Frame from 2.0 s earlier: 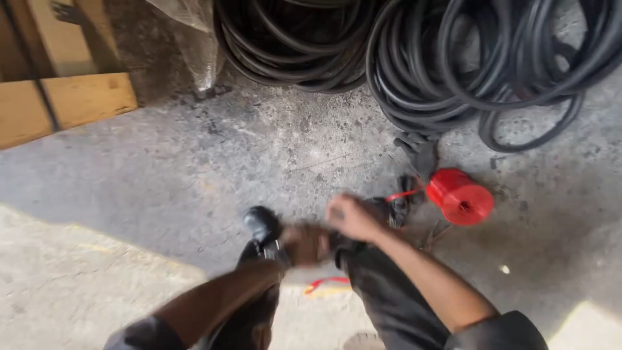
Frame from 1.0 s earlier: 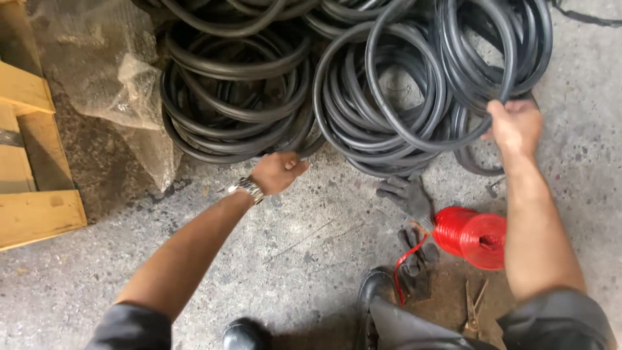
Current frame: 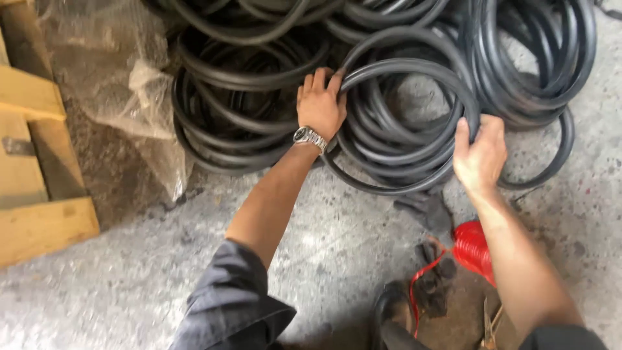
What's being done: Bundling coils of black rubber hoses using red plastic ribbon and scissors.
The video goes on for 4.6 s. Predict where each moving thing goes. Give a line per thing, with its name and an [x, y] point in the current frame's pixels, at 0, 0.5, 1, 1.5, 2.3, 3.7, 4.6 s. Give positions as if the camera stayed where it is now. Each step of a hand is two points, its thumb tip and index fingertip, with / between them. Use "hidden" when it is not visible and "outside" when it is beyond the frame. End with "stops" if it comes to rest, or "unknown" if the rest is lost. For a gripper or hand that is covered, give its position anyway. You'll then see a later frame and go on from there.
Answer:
black rubber hose coil: [400, 126] [404, 117] [328, 252] [306, 261] [296, 272] stops
black rubber hose coil: hidden hidden hidden [421, 81] [421, 81] [365, 149] [358, 210]
left hand: [344, 98]/[341, 68] [346, 96]/[332, 81] [269, 232]/[254, 231] [264, 262]/[245, 247] [294, 215]/[288, 216] [303, 164]/[295, 158] [283, 197]/[268, 201]
right hand: [461, 125]/[476, 125] [457, 123]/[482, 128] [385, 221]/[401, 218] [353, 236]/[377, 223] [393, 169]/[424, 131] [371, 211]/[386, 195] [408, 202]/[421, 203]

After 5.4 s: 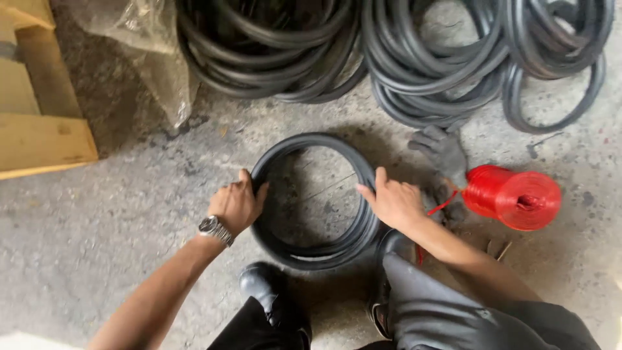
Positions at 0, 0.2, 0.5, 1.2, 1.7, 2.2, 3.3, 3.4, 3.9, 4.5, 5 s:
black rubber hose coil: [314, 200] [314, 208] [315, 213] [305, 221] hidden hidden hidden hidden hidden hidden hidden
black rubber hose coil: [561, 24] [561, 24] [598, 27] [334, 198] [312, 221] [312, 225] [310, 233] [310, 233] [310, 233] [310, 233] hidden
black rubber hose coil: hidden hidden hidden [548, 71] [548, 71] [548, 71] [548, 71] [566, 64] [564, 73] [368, 180] [306, 238]
left hand: [266, 183]/[241, 178] [269, 180]/[245, 172] [273, 175]/[253, 168] [298, 124]/[289, 114] [266, 192]/[254, 172] [263, 186]/[255, 168] [245, 184]/[238, 171] [245, 185]/[239, 174] [246, 181]/[240, 174] [204, 138]/[288, 130] [274, 212]/[256, 154]
right hand: [363, 185]/[384, 175] [448, 128]/[467, 116] [527, 86]/[579, 38] [361, 277]/[348, 261] [350, 299]/[349, 273] [365, 297]/[347, 287] [519, 92]/[555, 74] [525, 89]/[551, 81] [495, 118]/[513, 109] [436, 289]/[425, 263] [393, 284]/[378, 274]

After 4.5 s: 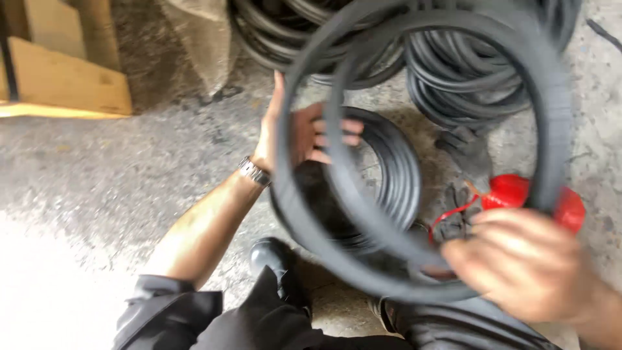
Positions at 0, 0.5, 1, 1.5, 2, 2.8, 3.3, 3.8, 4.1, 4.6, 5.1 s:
black rubber hose coil: [423, 151] [346, 200] [342, 195] [330, 181] [332, 179] [353, 171] [353, 171] [353, 171] hidden hidden hidden
black rubber hose coil: [491, 34] [491, 34] [491, 34] [491, 34] [491, 34] [485, 36] [547, 17] [492, 90] [372, 172] [358, 198] [363, 180]
left hand: [274, 84]/[340, 102] [315, 173]/[305, 117] [312, 142]/[303, 116] [300, 145]/[283, 126] [298, 140]/[273, 119] [289, 133]/[277, 119] [255, 133]/[248, 127] [305, 125]/[305, 68] [292, 166]/[275, 146] [273, 178]/[255, 162] [280, 171]/[258, 161]
right hand: [461, 269]/[457, 241] [406, 270]/[393, 258] [401, 272]/[417, 255] [401, 197]/[432, 168] [397, 176]/[418, 159] [507, 78]/[528, 84] outside [592, 146]/[621, 95] [469, 171]/[483, 139] [449, 188]/[458, 168] [444, 166]/[457, 147]

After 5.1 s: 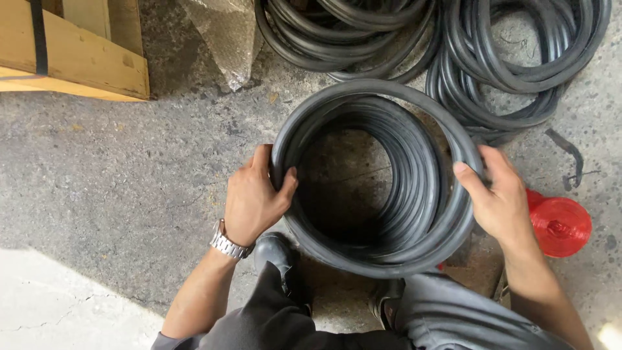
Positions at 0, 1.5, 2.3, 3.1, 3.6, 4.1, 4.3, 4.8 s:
black rubber hose coil: [376, 179] [321, 178] stops
red plastic ribbon: hidden [502, 280] [604, 318] [483, 225] [515, 193] [489, 180] [470, 179] [463, 247]
left hand: [292, 169]/[270, 157] [487, 232]/[474, 211] [419, 198]/[408, 196] [486, 191]/[453, 194] [505, 186]/[474, 186] [471, 189]/[445, 195] [388, 178]/[382, 194] [359, 193]/[349, 164]
right hand: [461, 167]/[475, 147] [533, 249]/[507, 246] outside [569, 278]/[553, 270] [516, 193]/[512, 191] [507, 202]/[502, 208] [467, 185]/[470, 185] [386, 181]/[389, 169]

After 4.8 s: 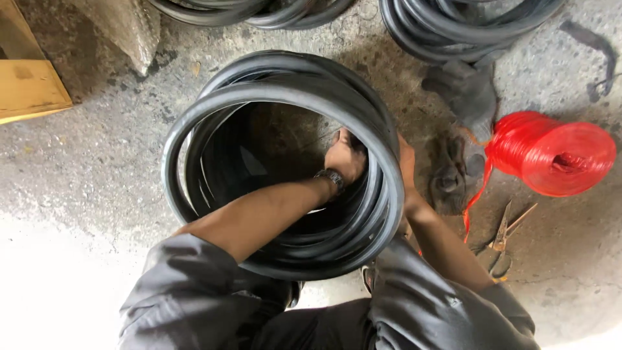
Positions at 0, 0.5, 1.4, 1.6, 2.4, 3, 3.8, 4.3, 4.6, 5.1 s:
red plastic ribbon: [474, 202] [387, 185] [404, 158] [405, 177] [421, 179] [416, 170] [403, 198] [393, 189] [421, 205] [407, 196]
left hand: [361, 157]/[343, 127] [345, 162]/[340, 162] [293, 198]/[288, 190] [291, 213]/[280, 207] [408, 209]/[427, 184] [407, 189]/[403, 183] [366, 205]/[371, 202] [356, 197]/[360, 190] [413, 190]/[404, 168] [406, 182]/[405, 172]
right hand: [373, 143]/[375, 127] [366, 149]/[359, 142] [432, 172]/[442, 171] [446, 199]/[454, 206] [434, 191]/[445, 190] [414, 179]/[434, 177] [414, 180]/[416, 180] [438, 164]/[441, 168] [436, 196]/[440, 195] [407, 210]/[416, 200]

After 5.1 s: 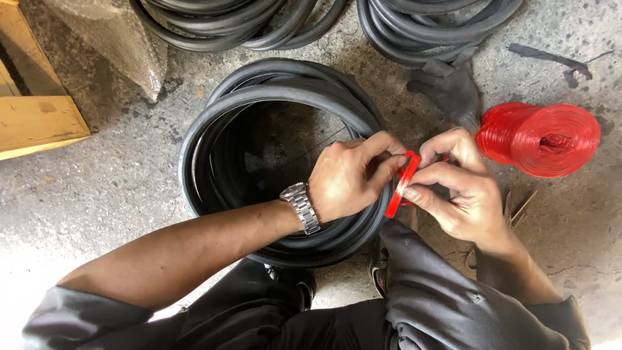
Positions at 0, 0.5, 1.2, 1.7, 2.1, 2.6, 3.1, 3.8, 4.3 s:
red plastic ribbon: [404, 178] [395, 178] [378, 194] [415, 193] [425, 179] [405, 156] [384, 167] [382, 172] [401, 180]
left hand: [402, 164]/[401, 155] [377, 167]/[374, 161] [369, 180]/[381, 175] [394, 172]/[401, 163] [398, 185]/[397, 176] [396, 165]/[389, 163] [384, 147]/[382, 118] [369, 129]/[358, 133] [375, 193]/[379, 180]
right hand: [406, 191]/[413, 182] [423, 150]/[426, 168] [390, 169]/[406, 172] [402, 207]/[408, 205] [425, 171]/[428, 166] [403, 161]/[411, 150] [389, 174]/[392, 159] [391, 186]/[391, 179] [396, 179]/[404, 183]

